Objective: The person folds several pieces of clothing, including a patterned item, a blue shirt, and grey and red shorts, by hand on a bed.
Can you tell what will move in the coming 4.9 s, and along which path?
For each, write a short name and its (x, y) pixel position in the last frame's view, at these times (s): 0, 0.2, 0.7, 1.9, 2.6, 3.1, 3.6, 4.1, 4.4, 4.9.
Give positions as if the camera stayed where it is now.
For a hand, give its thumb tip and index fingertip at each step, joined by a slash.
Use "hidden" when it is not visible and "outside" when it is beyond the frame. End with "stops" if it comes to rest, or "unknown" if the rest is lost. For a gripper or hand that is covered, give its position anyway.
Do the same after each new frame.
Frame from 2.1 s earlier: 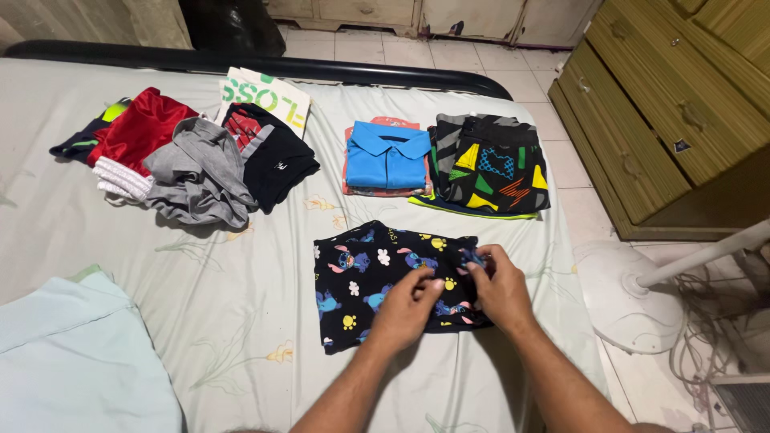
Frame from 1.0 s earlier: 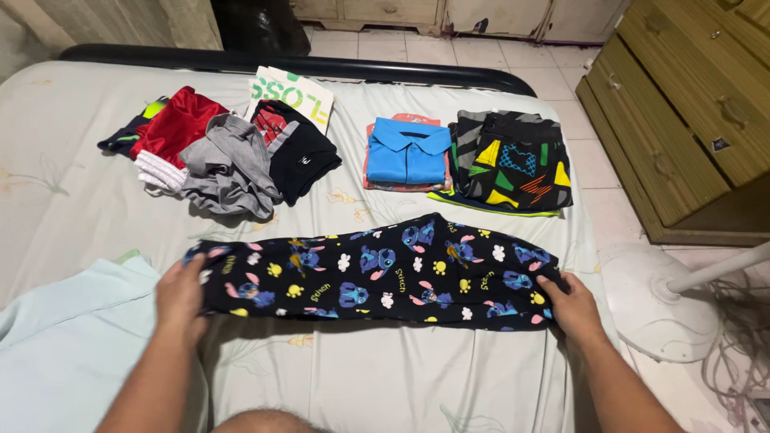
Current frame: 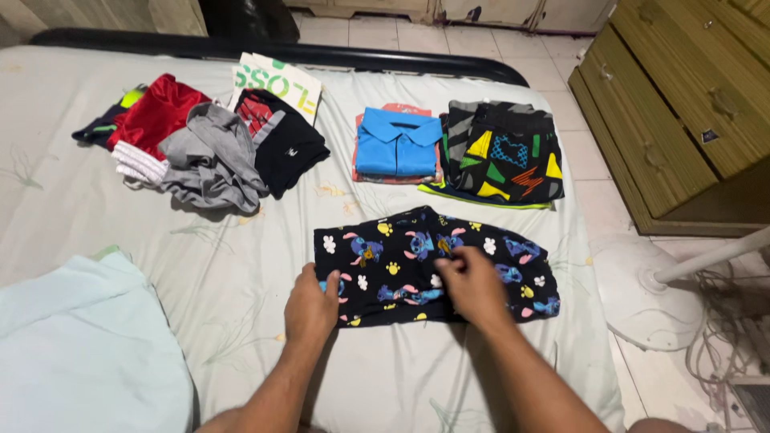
black cartoon-print pants: (431, 267) (431, 267) (427, 267) (504, 267) (493, 264) (498, 269) (418, 272) (416, 267) (411, 258) (419, 263)
left hand: (335, 272)/(312, 266) (338, 275)/(313, 274) (332, 282)/(317, 282) (498, 305)/(485, 264) (481, 259)/(461, 228) (467, 256)/(457, 261) (364, 279)/(369, 275) (365, 275)/(370, 281) (363, 286)/(361, 286) (367, 292)/(354, 298)
right hand: (441, 264)/(456, 255) (415, 269)/(437, 265) (418, 277)/(428, 255) (555, 271)/(563, 245) (515, 265)/(528, 238) (526, 255)/(541, 260) (465, 198)/(485, 180) (445, 253)/(467, 258) (454, 241)/(468, 241) (468, 285)/(473, 289)

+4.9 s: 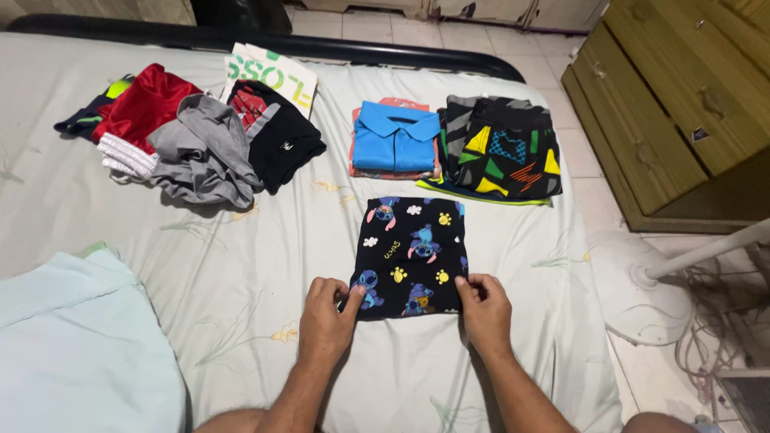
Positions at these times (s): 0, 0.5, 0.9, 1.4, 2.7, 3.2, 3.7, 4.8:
left hand: (359, 287)/(346, 294) (350, 290)/(346, 290) (340, 299)/(341, 300) (325, 291)/(328, 288) (342, 292)/(341, 295) (327, 283)/(331, 292) (334, 286)/(334, 293) (339, 282)/(339, 287)
right hand: (460, 278)/(465, 283) (470, 272)/(470, 284) (477, 292)/(474, 294) (489, 300)/(485, 301) (489, 291)/(479, 299) (483, 280)/(474, 287) (483, 282)/(475, 286) (471, 283)/(467, 288)

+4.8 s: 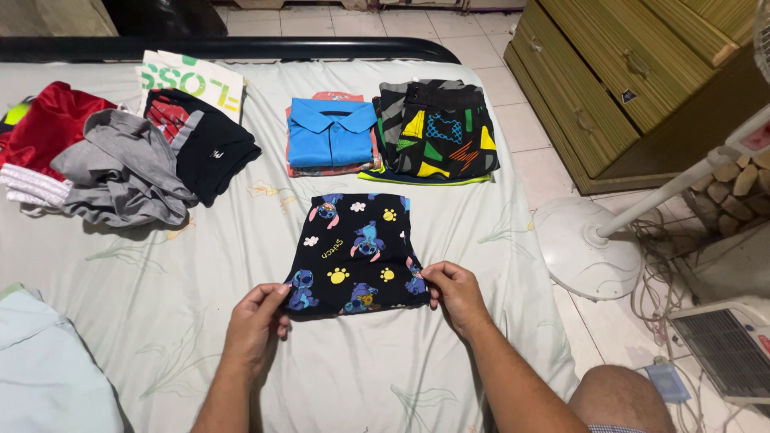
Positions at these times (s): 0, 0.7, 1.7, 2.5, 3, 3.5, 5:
left hand: (286, 288)/(287, 293) (272, 285)/(275, 289) (372, 232)/(357, 199) (355, 229)/(345, 202) (353, 230)/(337, 201) (348, 229)/(330, 200) (377, 268)/(365, 230)
right hand: (425, 271)/(422, 276) (428, 265)/(426, 274) (414, 214)/(418, 218) (368, 235)/(383, 204) (364, 241)/(381, 204) (366, 240)/(383, 203) (396, 250)/(410, 216)

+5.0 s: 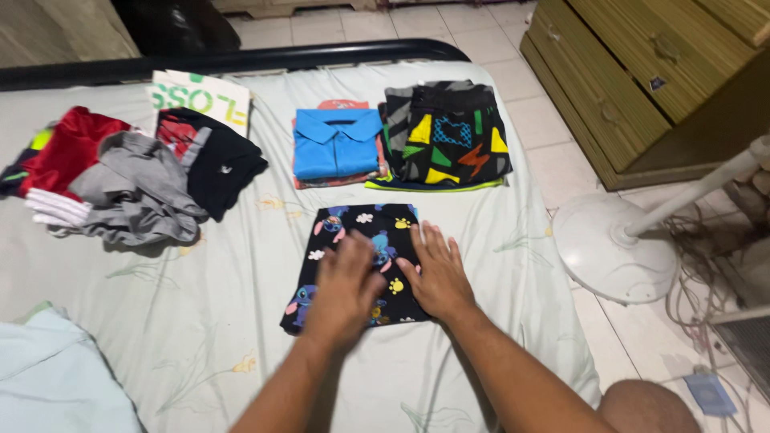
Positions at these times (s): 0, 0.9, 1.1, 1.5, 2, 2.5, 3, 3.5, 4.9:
black cartoon-print pants: (365, 267) (365, 248) (354, 241) (340, 271) (322, 244) (300, 243) (292, 246) (308, 247) (339, 144)
blue polo shirt: (337, 143) (337, 143) (337, 143) (337, 143) (337, 143) (337, 143) (328, 138) (336, 143) (442, 150)
left hand: (381, 282)/(368, 242) (337, 210)/(358, 210) (286, 217)/(307, 205) (296, 286)/(302, 282) (293, 277)/(292, 264) (290, 276)/(292, 271) (291, 277)/(291, 271) (301, 267)/(303, 275) (309, 167)/(305, 162)
right hand: (401, 262)/(416, 225) (432, 251)/(411, 263) (426, 216)/(386, 212) (388, 244)/(383, 228) (383, 212)/(390, 198) (341, 155)/(349, 170) (337, 144)/(340, 147) (343, 142)/(341, 137) (458, 160)/(455, 148)

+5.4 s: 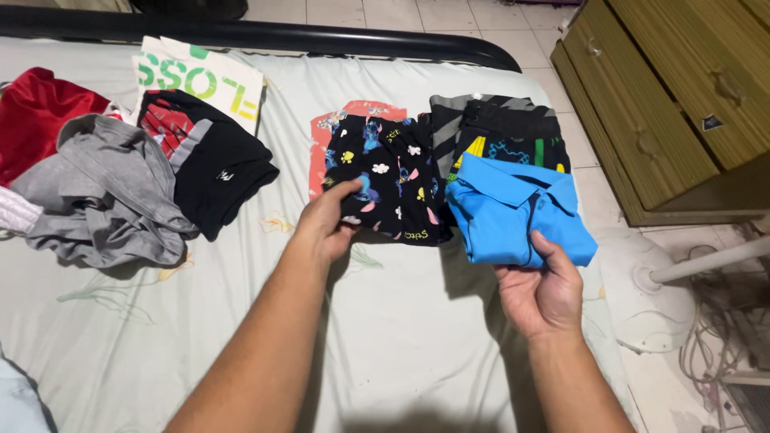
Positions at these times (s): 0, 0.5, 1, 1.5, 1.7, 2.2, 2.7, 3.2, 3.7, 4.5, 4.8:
black cartoon-print pants: (385, 178) (385, 94) (349, 155) (344, 204) (344, 204) (344, 204) (344, 204) (344, 204) (344, 204) hidden hidden
blue polo shirt: (520, 214) (532, 212) (460, 180) (336, 149) (337, 147) (340, 161) stops
grey shorts: (102, 192) (102, 192) (102, 192) (102, 192) (102, 192) (102, 192) (102, 192) (69, 215) (113, 296) outside outside
left hand: (355, 180)/(359, 177) (339, 112)/(350, 103) (311, 195)/(303, 180) (313, 265)/(308, 236) (313, 265)/(308, 236) (317, 266)/(312, 237) (181, 261)/(172, 240) outside unknown
right hand: (540, 233)/(530, 205) (550, 234)/(538, 208) (484, 196)/(478, 169) (369, 161)/(359, 162) (374, 167)/(368, 174) (345, 256)/(365, 203) (350, 303)/(357, 260) (352, 321)/(358, 266) (292, 405)/(328, 283) unknown

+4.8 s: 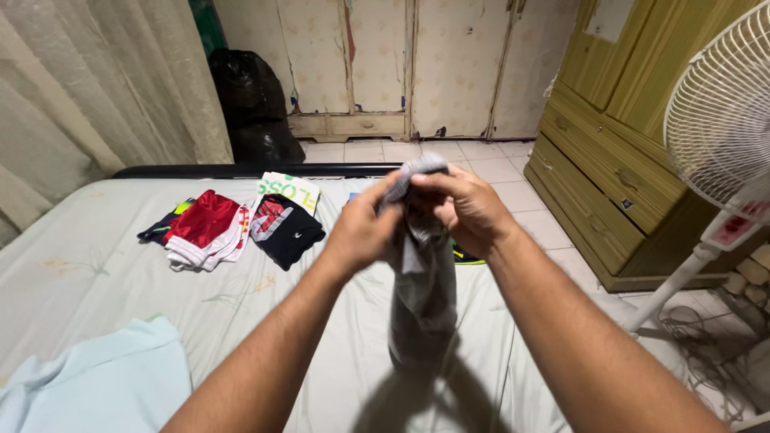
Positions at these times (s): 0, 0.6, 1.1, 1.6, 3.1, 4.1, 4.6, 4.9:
grey shorts: (421, 265) (381, 252) (383, 253) (389, 244) (367, 253) (386, 228) (389, 253) (386, 218)
left hand: (403, 209)/(404, 176) (322, 163)/(329, 170) (298, 177)/(313, 170) (267, 173)/(275, 163) (361, 124)/(374, 111) (279, 162)/(275, 155) (283, 176)/(275, 165) (264, 150)/(267, 136)
right hand: (420, 177)/(409, 174) (447, 175)/(443, 167) (459, 151)/(453, 149) (463, 170)/(455, 152) (388, 217)/(373, 158) (487, 143)/(484, 127) (483, 164)/(486, 152) (501, 130)/(500, 122)

